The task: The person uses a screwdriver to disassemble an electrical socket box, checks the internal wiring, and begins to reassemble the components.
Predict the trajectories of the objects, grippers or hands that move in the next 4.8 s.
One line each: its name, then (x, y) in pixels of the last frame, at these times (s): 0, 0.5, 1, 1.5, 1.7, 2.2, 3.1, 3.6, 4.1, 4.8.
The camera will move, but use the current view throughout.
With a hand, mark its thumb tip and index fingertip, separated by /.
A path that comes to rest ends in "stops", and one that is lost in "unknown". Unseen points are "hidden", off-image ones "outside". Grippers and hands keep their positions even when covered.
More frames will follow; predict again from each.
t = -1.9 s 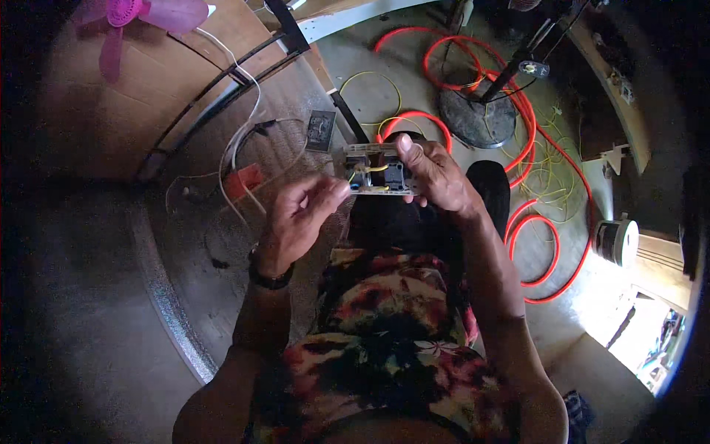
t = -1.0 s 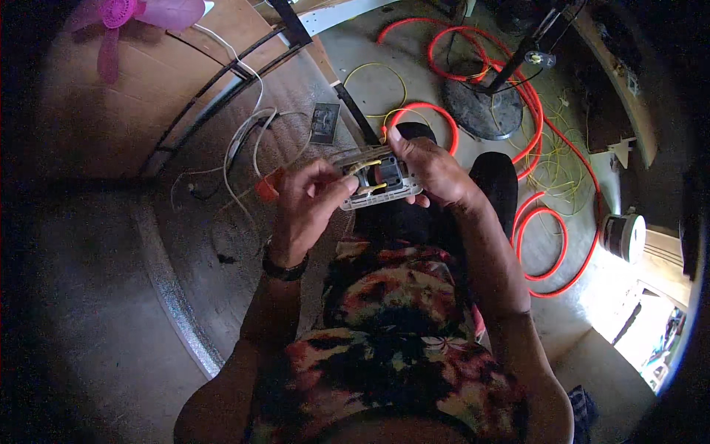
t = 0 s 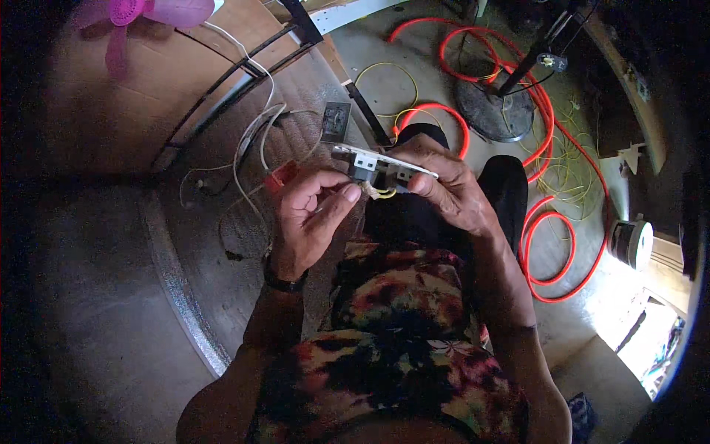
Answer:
white electrical socket with attached cable: (383, 170) (367, 170) (363, 177) (358, 168) (382, 174) (380, 183) (394, 188) (385, 175) (373, 169) (387, 163)
left hand: (355, 192)/(350, 181) (369, 202)/(363, 190) (353, 208)/(342, 196) (347, 200)/(337, 186) (348, 197)/(351, 184) (347, 201)/(346, 180) (358, 199)/(363, 185) (338, 183)/(340, 172) (333, 180)/(344, 170) (344, 181)/(348, 168)
right hand: (412, 184)/(389, 161) (412, 168)/(386, 156) (404, 174)/(381, 160) (403, 158)/(386, 149) (397, 129)/(384, 145) (398, 150)/(377, 150) (397, 126)/(372, 176) (428, 108)/(388, 163) (401, 138)/(391, 156) (408, 133)/(382, 145)

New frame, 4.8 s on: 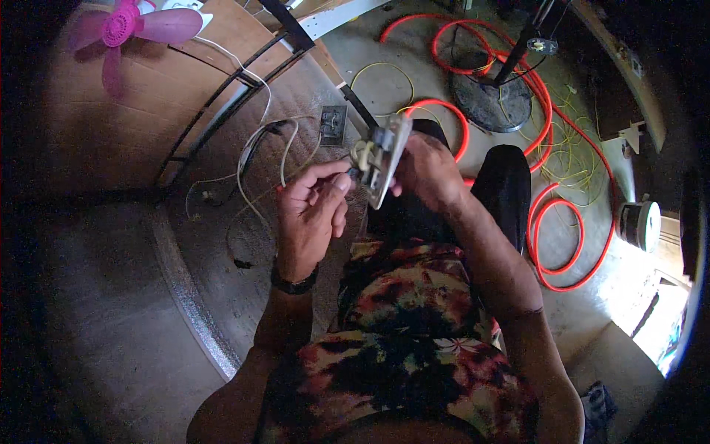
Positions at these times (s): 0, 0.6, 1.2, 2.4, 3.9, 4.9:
white electrical socket with attached cable: (383, 159) (386, 154) (378, 155) (352, 164) (344, 171) (329, 167)
left hand: (342, 179)/(345, 167) (365, 189)/(360, 171) (368, 193)/(371, 185) (310, 129)/(357, 125) (315, 143)/(368, 145) (314, 153)/(353, 138)
right hand: (402, 128)/(378, 142) (425, 134)/(367, 137) (406, 129)/(367, 142) (375, 190)/(380, 163) (374, 214)/(378, 191) (389, 206)/(384, 187)

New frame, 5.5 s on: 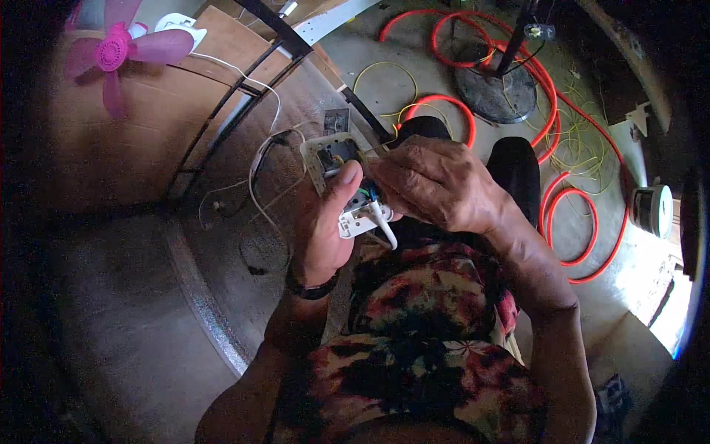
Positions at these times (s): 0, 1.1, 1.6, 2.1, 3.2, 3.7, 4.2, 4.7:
white electrical socket with attached cable: (346, 183) (351, 183) (350, 187) (364, 192) (370, 191) (373, 191) (364, 180) (360, 173)
left hand: (337, 176)/(359, 156) (354, 168)/(365, 147) (354, 191)/(356, 157) (320, 161)/(387, 173) (328, 151)/(396, 169) (328, 152)/(396, 163) (320, 163)/(382, 155) (308, 165)/(372, 149)
right hand: (395, 200)/(378, 168) (397, 191)/(389, 168) (391, 203)/(390, 179) (393, 197)/(392, 181) (401, 182)/(397, 170) (402, 181)/(398, 170) (408, 188)/(404, 172) (406, 180)/(400, 176)

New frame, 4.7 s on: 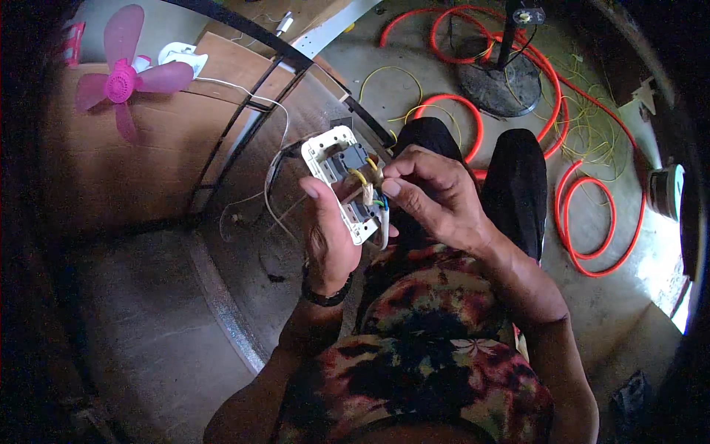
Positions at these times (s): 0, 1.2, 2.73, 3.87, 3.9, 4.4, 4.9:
white electrical socket with attached cable: (347, 183) (341, 179) (329, 176) stops
left hand: (295, 181)/(362, 158) (305, 183)/(332, 153) (280, 179)/(332, 140) (279, 185)/(338, 144) (280, 184)/(337, 144) (278, 184)/(332, 142) (283, 191)/(328, 144)
right hand: (391, 186)/(387, 182) (392, 187)/(381, 177) (386, 208)/(375, 212) (383, 211)/(374, 213) stops

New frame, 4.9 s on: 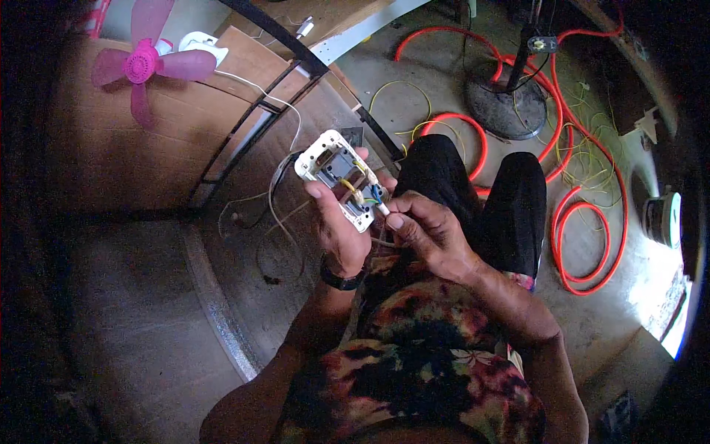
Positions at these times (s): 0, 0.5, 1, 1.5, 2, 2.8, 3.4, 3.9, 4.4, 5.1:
white electrical socket with attached cable: (342, 180) (196, 215) (258, 135) hidden hidden hidden hidden hidden hidden hidden
left hand: (300, 188)/(344, 148) (192, 210)/(196, 212) (240, 133)/(247, 129) (256, 151)/(257, 148) (347, 246)/(339, 240) (392, 205)/(379, 191) (552, 184)/(543, 173) (549, 196)/(535, 170) (603, 151)/(581, 149) unknown
right hand: (392, 223)/(384, 217) (423, 227)/(420, 211) (456, 209)/(456, 201) (483, 216)/(485, 207) (490, 215)/(488, 208) (527, 227)/(525, 219) (584, 223)/(584, 222) (585, 224)/(579, 228) (573, 415)/(572, 413) unknown

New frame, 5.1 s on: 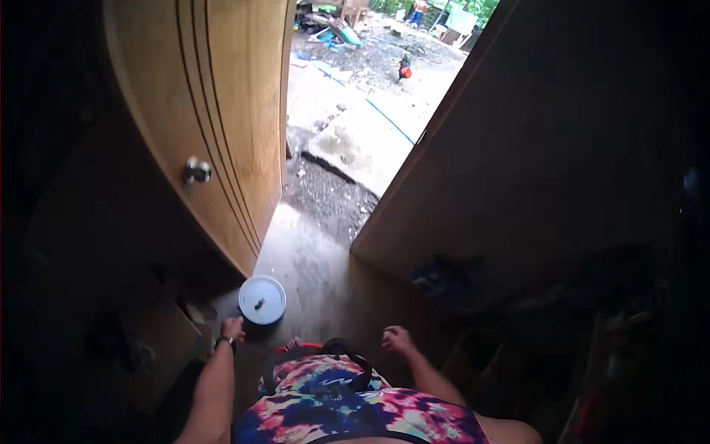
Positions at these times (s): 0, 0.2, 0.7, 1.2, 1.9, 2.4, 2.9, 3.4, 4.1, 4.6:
left hand: (240, 318)/(242, 324) (241, 264)/(242, 270) (278, 286)/(274, 289) (271, 220)/(270, 227) (315, 149)/(312, 153) (315, 181)/(309, 187) (322, 114)/(321, 111) (353, 51)/(350, 55) (372, 89)/(375, 92) (280, 59)/(281, 63)
right hand: (384, 333)/(382, 331) (397, 311)/(395, 311) (381, 285)/(383, 288) (350, 171)/(346, 173) (390, 224)/(389, 226) (436, 117)/(435, 119) (405, 112)/(405, 113) (396, 72)/(396, 73) (347, 24)/(344, 26) (331, 22)/(332, 24)

